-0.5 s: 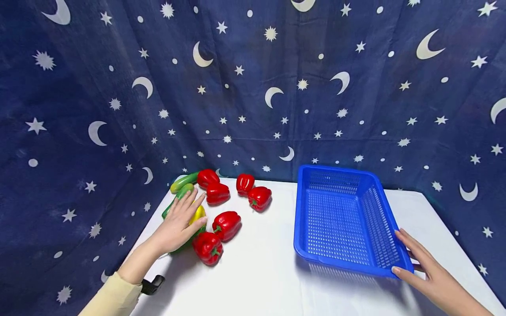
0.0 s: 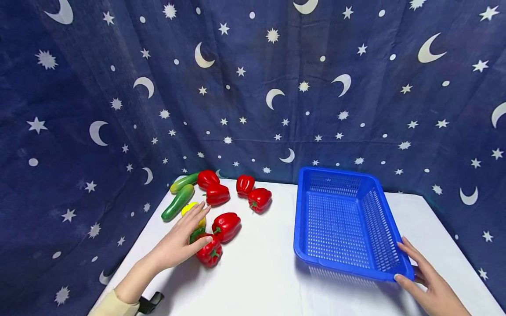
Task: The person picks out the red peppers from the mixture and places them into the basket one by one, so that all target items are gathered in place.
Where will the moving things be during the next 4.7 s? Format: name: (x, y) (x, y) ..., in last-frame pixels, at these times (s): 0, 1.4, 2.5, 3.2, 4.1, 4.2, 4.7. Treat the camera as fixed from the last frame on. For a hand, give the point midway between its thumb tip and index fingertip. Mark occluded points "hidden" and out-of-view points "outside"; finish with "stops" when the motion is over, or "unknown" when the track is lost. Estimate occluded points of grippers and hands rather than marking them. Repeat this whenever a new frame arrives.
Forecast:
red bell pepper: (209, 251) (209, 251) (209, 250) (214, 253) (223, 244) (231, 237) (292, 214)
left hand: (212, 224) (209, 242) (210, 252) (215, 256) (223, 245) (231, 238) (294, 218)
right hand: (397, 259) (398, 268) stops

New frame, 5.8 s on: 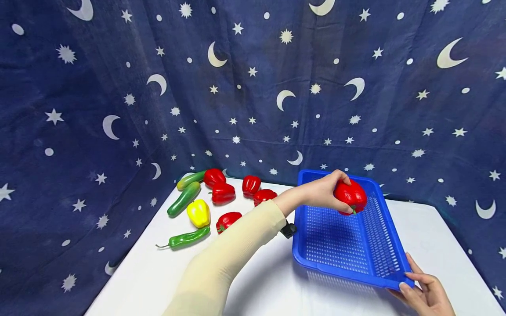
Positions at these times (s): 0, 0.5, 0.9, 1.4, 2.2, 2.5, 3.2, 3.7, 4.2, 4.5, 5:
red bell pepper: (350, 197) (355, 200) (356, 206) stops
left hand: (353, 199) (356, 200) (357, 207) (358, 207) (360, 208) (359, 207) (360, 205) (363, 196) (358, 181) (340, 180) (301, 187)

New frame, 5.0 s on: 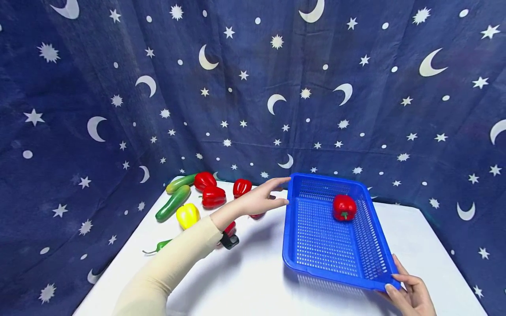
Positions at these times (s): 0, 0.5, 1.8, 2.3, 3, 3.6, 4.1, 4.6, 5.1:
red bell pepper: (229, 229) (229, 229) (229, 229) (229, 229) (224, 234) (225, 233) (227, 233) (228, 233) (236, 220)
left hand: (292, 190) (254, 209) (219, 219) (220, 224) (220, 228) (222, 228) (225, 228) (227, 229) (233, 217)

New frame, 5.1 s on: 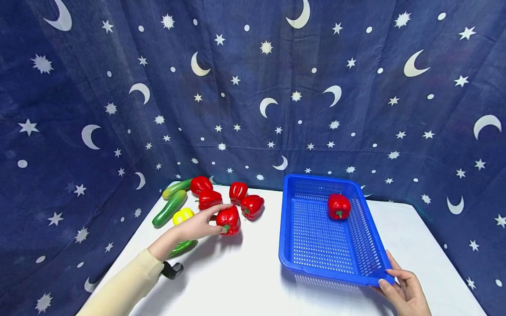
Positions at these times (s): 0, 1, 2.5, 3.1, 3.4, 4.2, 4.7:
red bell pepper: (229, 220) (288, 203) (327, 200) (330, 195) (330, 195) (320, 204) (319, 206)
left hand: (229, 219) (289, 201) (330, 198) (335, 194) (334, 194) (324, 200) (322, 203)

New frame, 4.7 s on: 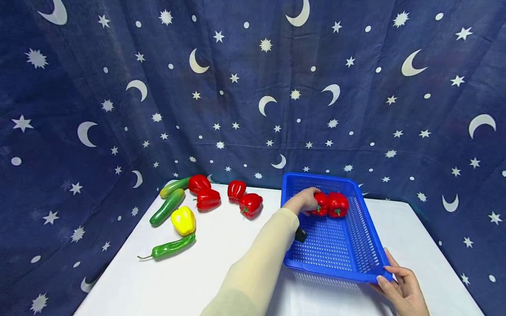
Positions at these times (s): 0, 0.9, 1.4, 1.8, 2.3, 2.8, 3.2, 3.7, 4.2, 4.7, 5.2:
left hand: (320, 201) (319, 202) (318, 200) (318, 199) (318, 198) (321, 189) (325, 184) (306, 181) (276, 184) (257, 180) (242, 193)

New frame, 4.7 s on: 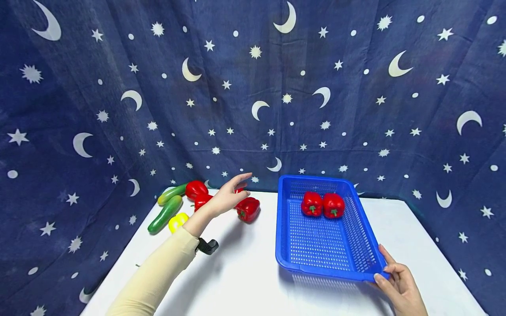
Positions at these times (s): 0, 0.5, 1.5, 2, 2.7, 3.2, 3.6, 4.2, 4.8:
red bell pepper: (248, 209) (248, 209) (248, 209) (249, 210) (252, 214) (252, 213) (252, 214) (248, 209) (258, 191)
left hand: (252, 184) (238, 197) (246, 205) (246, 209) (251, 211) (253, 212) (255, 213) (252, 207) (260, 189)

